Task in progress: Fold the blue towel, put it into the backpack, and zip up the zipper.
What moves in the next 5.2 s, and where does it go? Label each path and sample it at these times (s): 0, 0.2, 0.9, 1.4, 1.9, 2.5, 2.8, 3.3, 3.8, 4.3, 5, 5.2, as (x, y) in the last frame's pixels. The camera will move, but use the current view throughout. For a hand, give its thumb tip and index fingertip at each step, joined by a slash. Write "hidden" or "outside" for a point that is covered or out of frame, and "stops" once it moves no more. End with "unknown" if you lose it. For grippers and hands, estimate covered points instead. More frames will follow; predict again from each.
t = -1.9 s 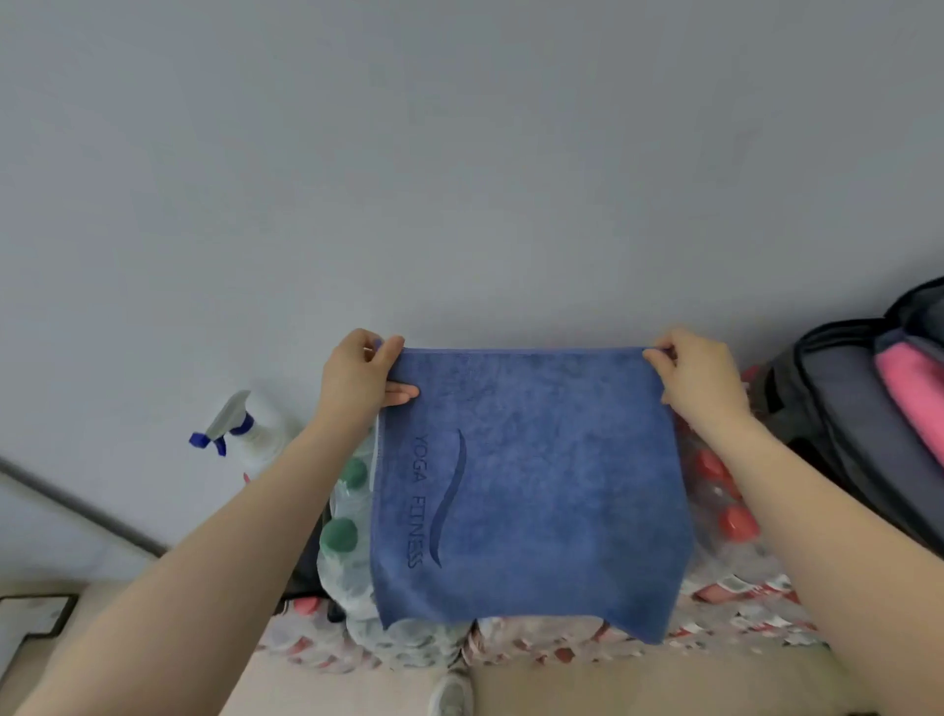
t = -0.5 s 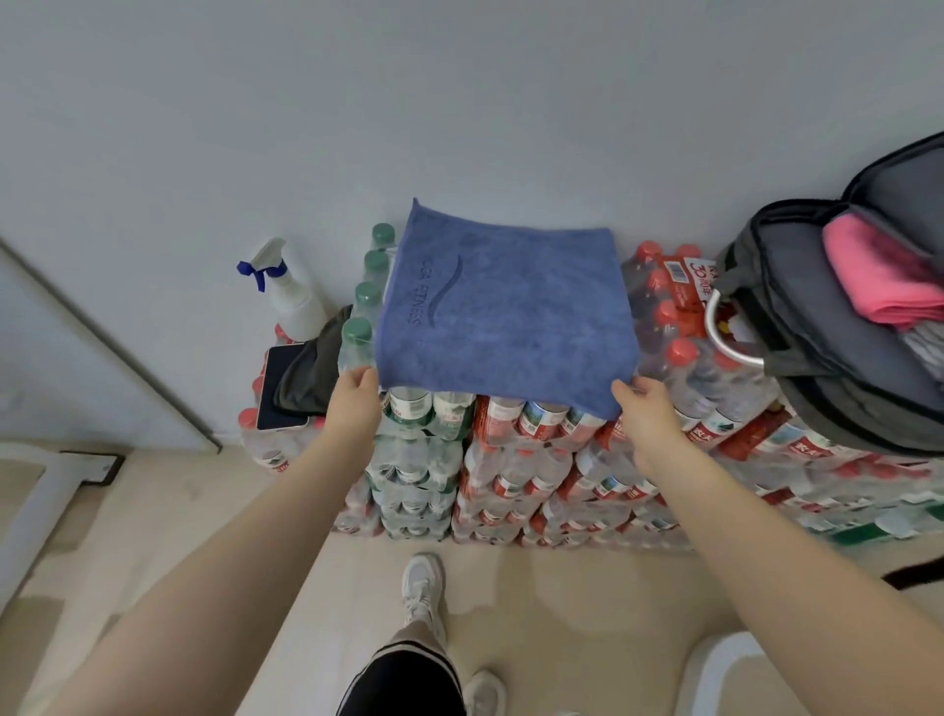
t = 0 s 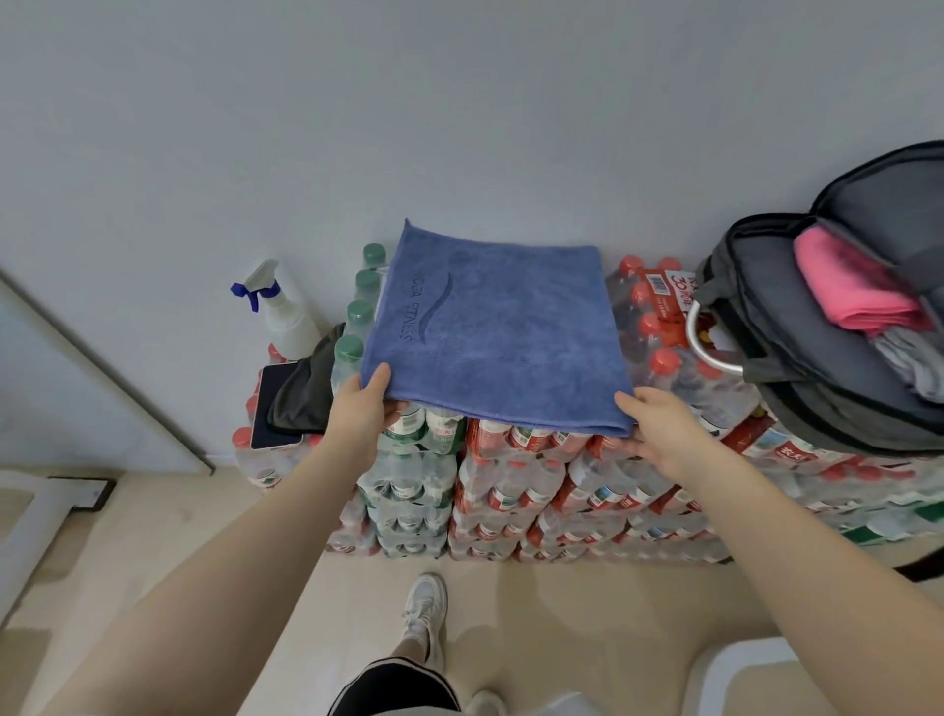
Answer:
blue towel: (497, 331) (503, 331) (520, 324) (515, 302) (512, 309) (501, 299) (517, 311) (511, 300) (525, 289) (489, 287) (481, 299) (480, 301)
left hand: (386, 365)/(391, 370) (371, 362)/(359, 362) (400, 346)/(402, 342) (428, 233)/(429, 254) (423, 246)/(418, 252) (480, 270)/(463, 249) (464, 263)/(437, 243) (569, 295)/(564, 265) (590, 296)/(582, 263) (488, 287)/(514, 254) (476, 260)/(482, 252) (484, 264)/(466, 262)
right hand: (612, 392)/(603, 398) (627, 389)/(634, 379) (647, 355)/(645, 349) (615, 263)/(609, 264) (607, 267)/(604, 271) (513, 276)/(517, 255) (589, 280)/(606, 270) (606, 297)/(611, 279) (611, 257)/(608, 232) (509, 266)/(510, 257) (490, 273)/(509, 248) (491, 273)/(510, 248)

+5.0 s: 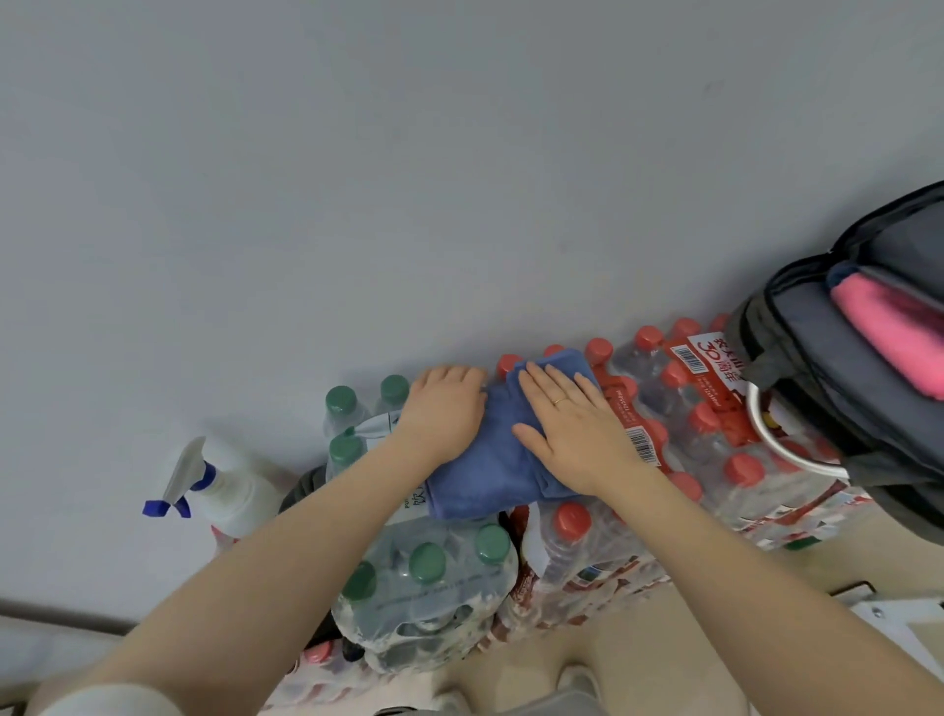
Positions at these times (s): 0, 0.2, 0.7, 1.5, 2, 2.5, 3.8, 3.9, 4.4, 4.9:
blue towel: (504, 440) (502, 441) (499, 442) (560, 429) (568, 420) (575, 421) outside outside outside outside
gray backpack: (858, 362) (858, 362) (858, 362) (858, 362) (858, 362) (858, 362) outside outside stops
left hand: (483, 387)/(481, 367) (493, 388)/(462, 380) (460, 418)/(433, 394) (568, 376)/(558, 371) (604, 462)/(595, 377) (582, 460)/(580, 362) outside/(919, 296) outside/(923, 298) outside outside
right hand: (522, 423)/(521, 363) (523, 422)/(521, 363) (525, 421)/(523, 361) (578, 407)/(552, 404) (589, 427)/(603, 375) (598, 477)/(584, 422) outside outside outside outside

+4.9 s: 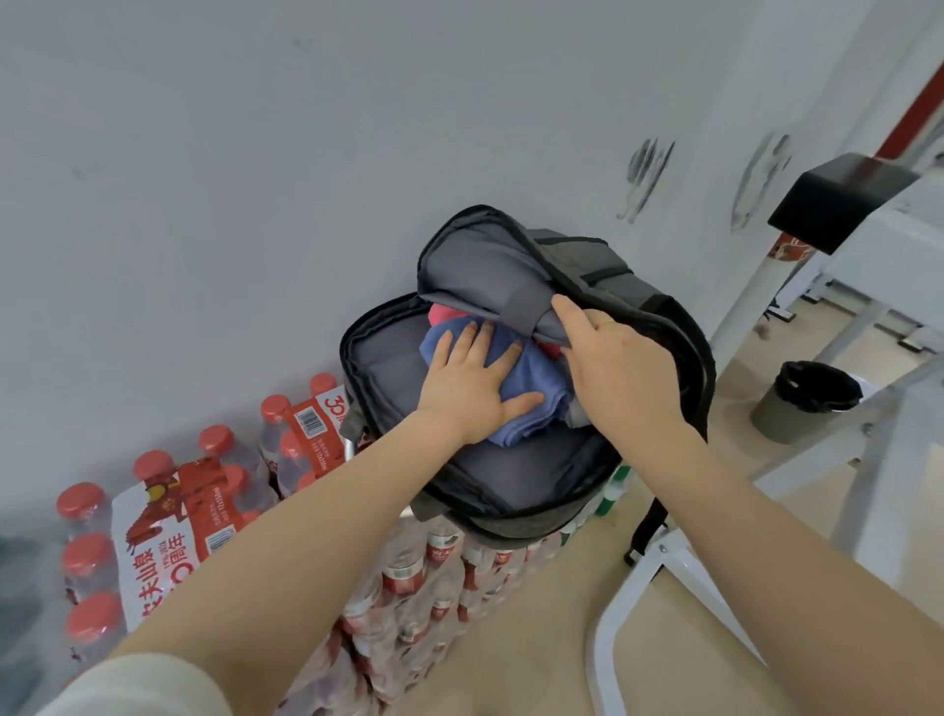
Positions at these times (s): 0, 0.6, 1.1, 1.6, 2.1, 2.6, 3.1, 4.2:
blue towel: (501, 379) (477, 393) (492, 416) hidden hidden hidden hidden hidden
gray backpack: (531, 372) (514, 378) (518, 386) (502, 392) (538, 403) (554, 378) (552, 383) (521, 383)
left hand: (534, 392)/(520, 333) (529, 420)/(532, 356) (478, 368)/(521, 286) (440, 466)/(437, 437) (609, 541)/(543, 538) (608, 456)/(622, 383) (604, 469)/(615, 399) (583, 455)/(601, 430)
right hand: (582, 369)/(573, 311) (587, 345)/(601, 313) (546, 375)/(556, 351) (456, 542)/(468, 501) (633, 522)/(620, 517) (617, 475)/(633, 445) (626, 481)/(623, 485) (591, 527)/(600, 508)

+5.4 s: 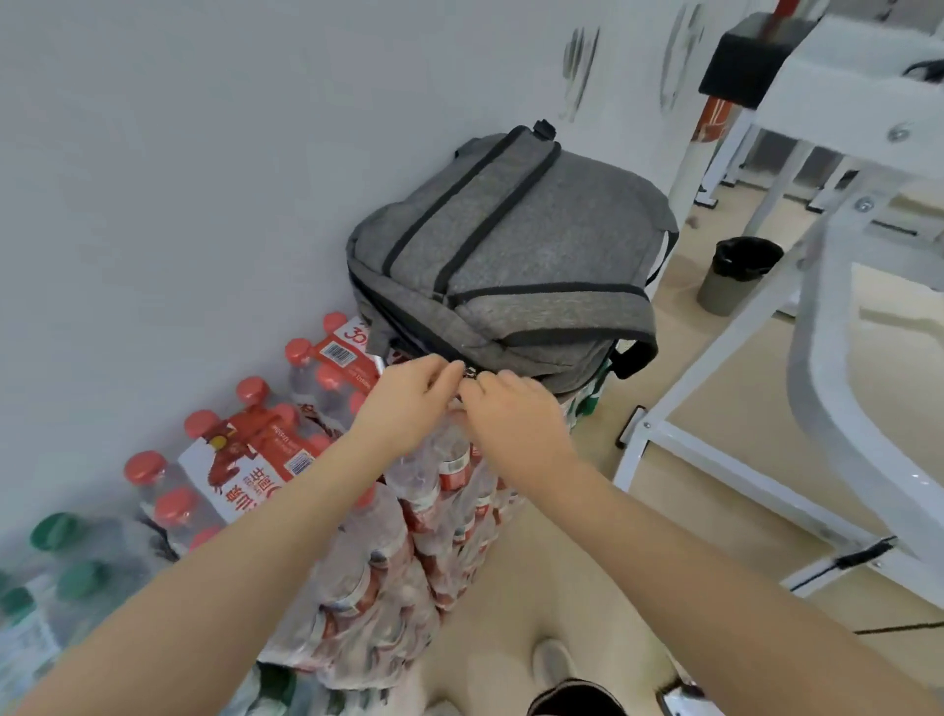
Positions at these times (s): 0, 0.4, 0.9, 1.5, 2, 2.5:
gray backpack: (509, 263) (531, 260) (533, 262) (502, 266) (508, 273) (524, 266)
left hand: (458, 363)/(446, 391) (478, 360)/(467, 379) (374, 329)/(375, 348) (328, 284)/(334, 293) (320, 237)/(312, 243) (348, 246)/(342, 269)
right hand: (467, 414)/(475, 407) (513, 351)/(500, 324) (523, 364)/(513, 364) (377, 281)/(374, 265) (329, 255)/(340, 249) (385, 193)/(393, 194)

